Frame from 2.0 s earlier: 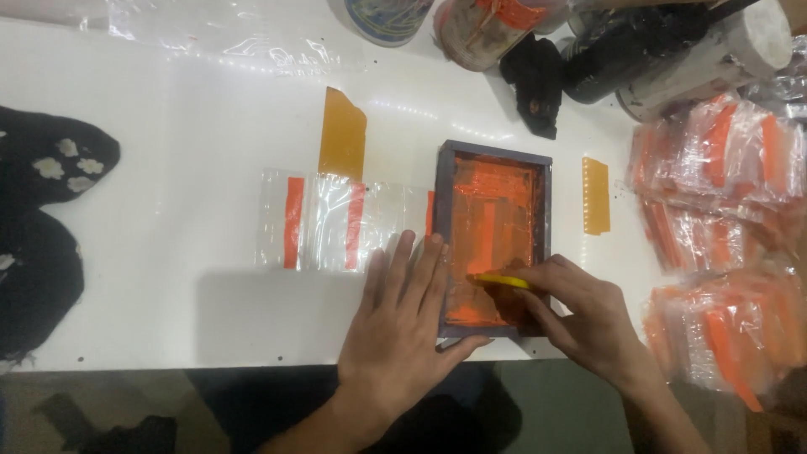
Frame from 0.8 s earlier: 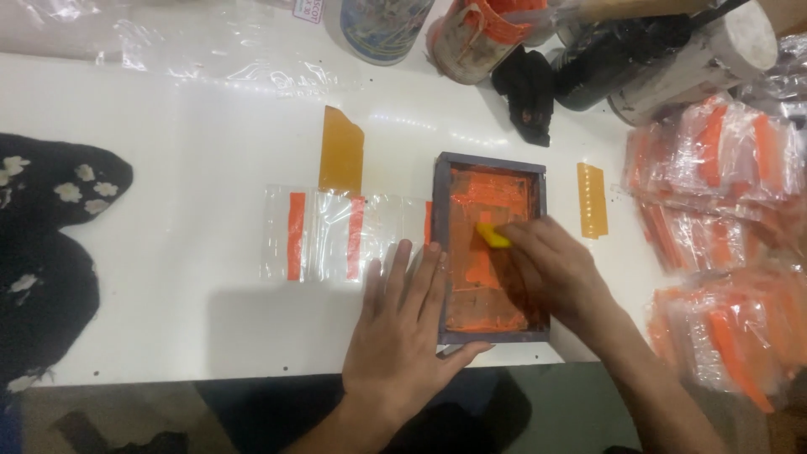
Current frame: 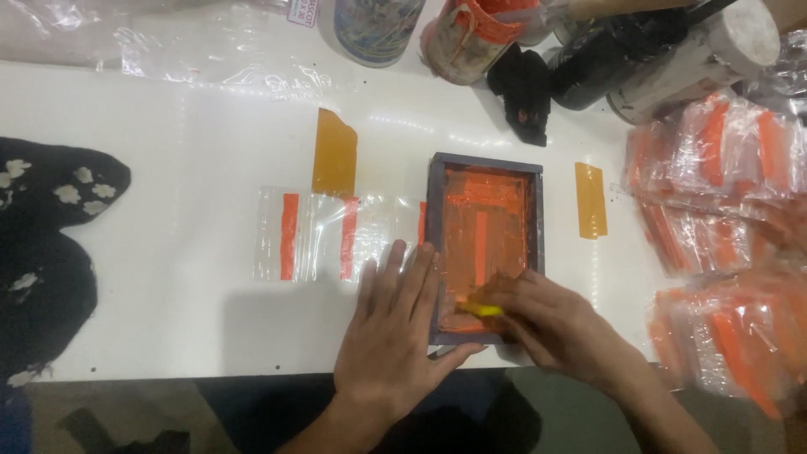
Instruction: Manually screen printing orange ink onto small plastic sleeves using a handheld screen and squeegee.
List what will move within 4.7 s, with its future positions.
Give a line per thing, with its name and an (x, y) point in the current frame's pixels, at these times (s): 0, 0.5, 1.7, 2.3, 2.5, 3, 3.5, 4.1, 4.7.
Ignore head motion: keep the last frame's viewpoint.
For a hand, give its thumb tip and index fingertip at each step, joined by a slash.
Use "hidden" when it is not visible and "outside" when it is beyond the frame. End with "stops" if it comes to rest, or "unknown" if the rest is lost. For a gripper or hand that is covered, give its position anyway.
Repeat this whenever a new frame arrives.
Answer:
gray printing screen with orange ink: (485, 248) (486, 249) (618, 255) (319, 240) (186, 238) (222, 201) (211, 192) stops
yellow squeegee: (479, 309) (488, 171) (641, 169) (326, 127) (192, 122) (230, 101) (216, 101) stops
clear plastic sleeve strip: (382, 238) (382, 238) (382, 238) (382, 238) (382, 238) (382, 238) (405, 243) (450, 239) (597, 288)
left hand: (479, 352)/(438, 257) (485, 354)/(438, 258) (489, 394)/(419, 259) (244, 365)/(210, 302) (50, 357)/(40, 293) (112, 285)/(114, 241) (224, 248)/(188, 204) (318, 187)/(332, 202) (492, 247)/(500, 211)
right hand: (498, 326)/(476, 301) (504, 176)/(487, 140) (668, 277)/(681, 261) (383, 258)/(395, 216) (241, 254)/(270, 207) (487, 243)/(502, 197) (521, 240)/(518, 238) (567, 243)/(562, 231) (758, 367)/(758, 339)

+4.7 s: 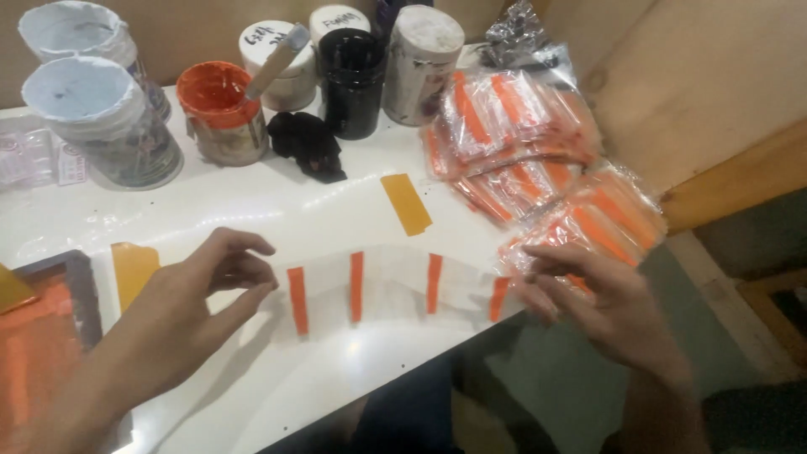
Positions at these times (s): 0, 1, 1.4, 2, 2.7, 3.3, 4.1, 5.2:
clear plastic sleeve strip: (396, 284) (539, 90) hidden hidden hidden hidden hidden hidden
clear plastic sleeve strip: hidden hidden hidden hidden (11, 181) outside (295, 266) (295, 293)
left hand: (267, 297)/(267, 263) (467, 91)/(461, 96) (411, 262)/(410, 237) outside outside outside (177, 340)/(192, 337) (187, 383)/(177, 357)
right hand: (542, 286)/(535, 262) (640, 68)/(619, 53) (515, 174)/(500, 146) (64, 322)/(59, 298) outside outside (384, 284)/(356, 270) (393, 299)/(383, 278)

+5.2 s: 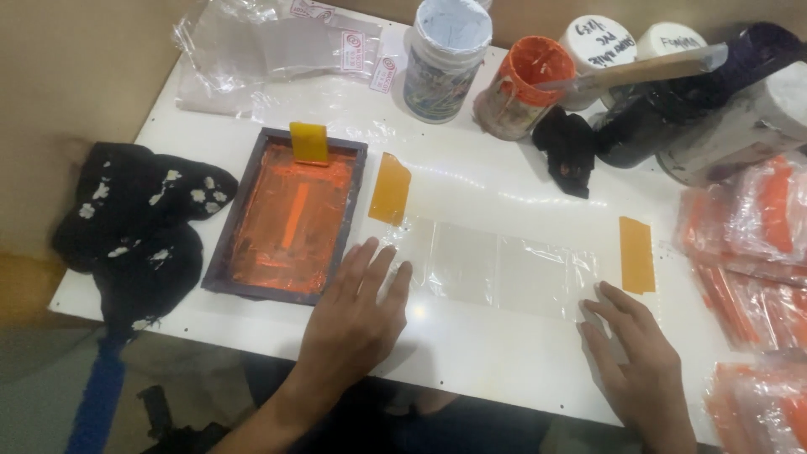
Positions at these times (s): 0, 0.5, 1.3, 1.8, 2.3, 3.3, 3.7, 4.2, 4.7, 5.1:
gray printing screen with orange ink: (289, 216) (294, 218) (426, 257) (443, 259) (406, 249) stops
yellow squeegee: (309, 143) (309, 143) (430, 169) (440, 181) (409, 173) (420, 176) (425, 200) (402, 247) (434, 217) (424, 224)
left hand: (398, 293)/(403, 268) (240, 249)/(227, 229) (355, 289)/(342, 269) (410, 363)/(369, 271) (370, 341)/(334, 257) (383, 330)/(346, 243) (375, 326)/(344, 242) (380, 326)/(348, 243) stops
right hand: (585, 332)/(586, 307) (456, 349)/(462, 307) (495, 354)/(493, 303) (492, 328)/(496, 309) (450, 321)/(459, 294) (426, 179)/(417, 141) (416, 205)/(417, 190) (408, 268)/(397, 242) (433, 232)/(427, 210) (428, 242)/(413, 221)

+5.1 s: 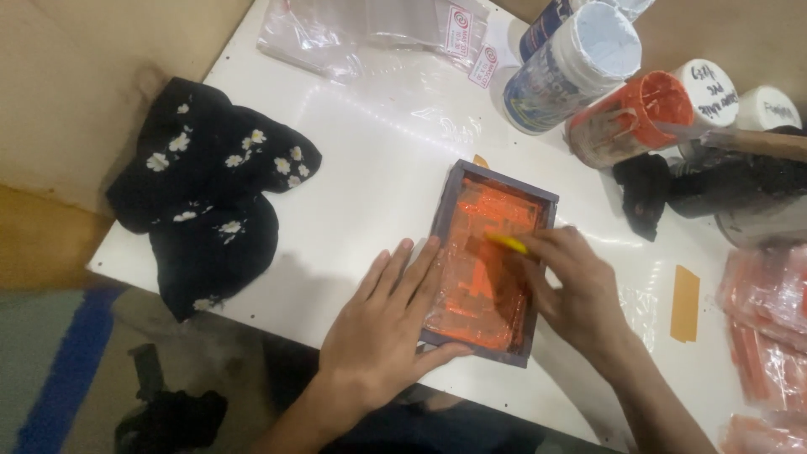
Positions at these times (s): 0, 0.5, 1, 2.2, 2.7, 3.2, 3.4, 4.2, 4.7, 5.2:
gray printing screen with orange ink: (487, 262) (486, 257) (491, 258) (496, 266) (433, 237) (502, 291) (548, 304) (538, 292) stops
yellow squeegee: (506, 242) (483, 315) (474, 308) (520, 190) (452, 149) (529, 196) (587, 223) (564, 216) stops
left hand: (469, 353)/(444, 256) (470, 350)/(443, 256) (471, 349)/(447, 257) (449, 278)/(431, 247) (382, 256)/(369, 232) (444, 305)/(441, 265) (501, 325)/(498, 280) (501, 319)/(488, 273) (500, 318)/(486, 271) (511, 323)/(495, 264)
right hand: (518, 266)/(508, 242) (502, 336)/(484, 298) (486, 335)/(479, 299) (581, 278)/(565, 263) (576, 287)/(564, 274) (603, 361)/(586, 310) (586, 367)/(597, 322) (578, 346)/(588, 309) (574, 344)/(587, 305) (584, 340)/(605, 299)

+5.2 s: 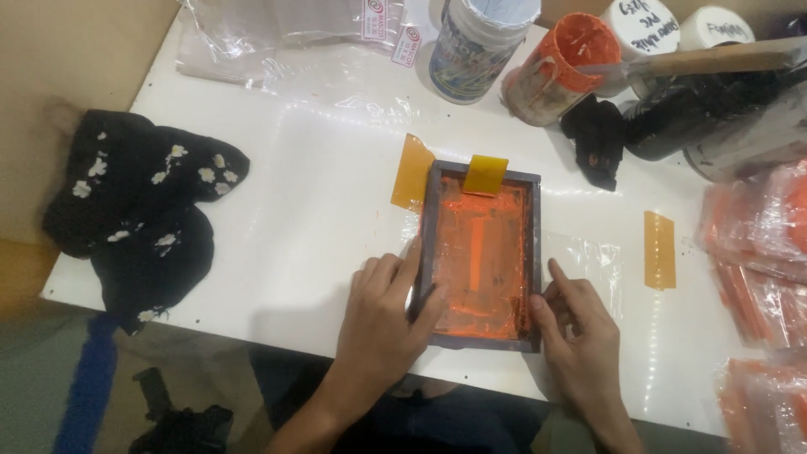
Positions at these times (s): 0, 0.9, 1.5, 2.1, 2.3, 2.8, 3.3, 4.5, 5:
yellow squeegee: (485, 175) (484, 207) (489, 245) (502, 264) (498, 246) (491, 219) (489, 258) (487, 181) (491, 181)
left hand: (445, 291)/(424, 236) (488, 350)/(434, 232) (493, 352)/(436, 231) (487, 346)/(438, 232) (491, 349)/(434, 230) (491, 351)/(434, 231) (490, 349)/(435, 233) (489, 353)/(441, 237) (485, 348)/(432, 235)
right hand: (537, 301)/(554, 256) (499, 217)/(497, 212) (508, 270)/(492, 237) (518, 290)/(502, 258) (512, 277)/(504, 242) (504, 242)/(495, 219) (504, 283)/(487, 251) (505, 185)/(487, 150) (541, 214)/(556, 166)

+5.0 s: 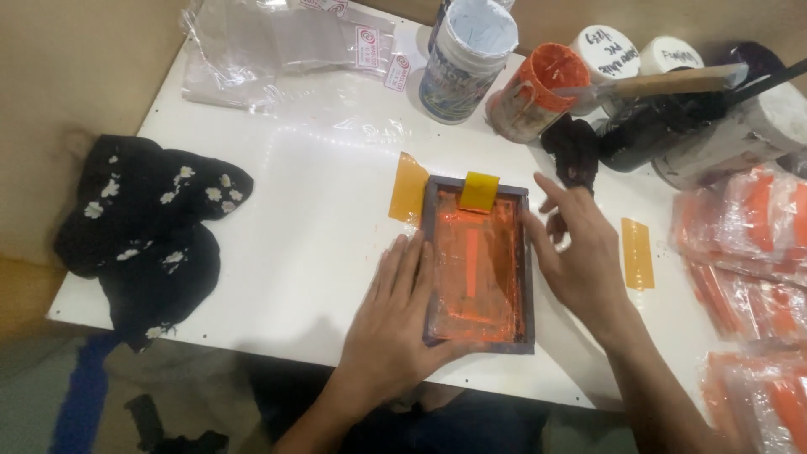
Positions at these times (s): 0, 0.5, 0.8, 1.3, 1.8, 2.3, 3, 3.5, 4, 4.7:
gray printing screen with orange ink: (477, 264) (474, 268) (483, 268) (584, 273) (532, 279) (526, 273) (537, 268) (538, 272) (535, 268) (529, 267)
yellow squeegee: (478, 192) (478, 192) (486, 193) (600, 202) (542, 208) (529, 201) (530, 199) (528, 202) (532, 234) (527, 308)
left hand: (481, 349)/(427, 244) (448, 293)/(414, 243) (448, 290)/(414, 241) (436, 291)/(401, 236) (514, 383)/(480, 284) (503, 361)/(481, 278) (514, 358)/(473, 259) (541, 359)/(503, 261) stops
right hand: (526, 223)/(537, 179) (516, 295)/(529, 270) (530, 295)/(533, 270) (631, 312)/(640, 291) (580, 317)/(591, 294) (567, 305)/(575, 279) (576, 297)/(616, 258) (532, 207)/(531, 176) (543, 243)/(534, 235) (546, 349)/(530, 298)

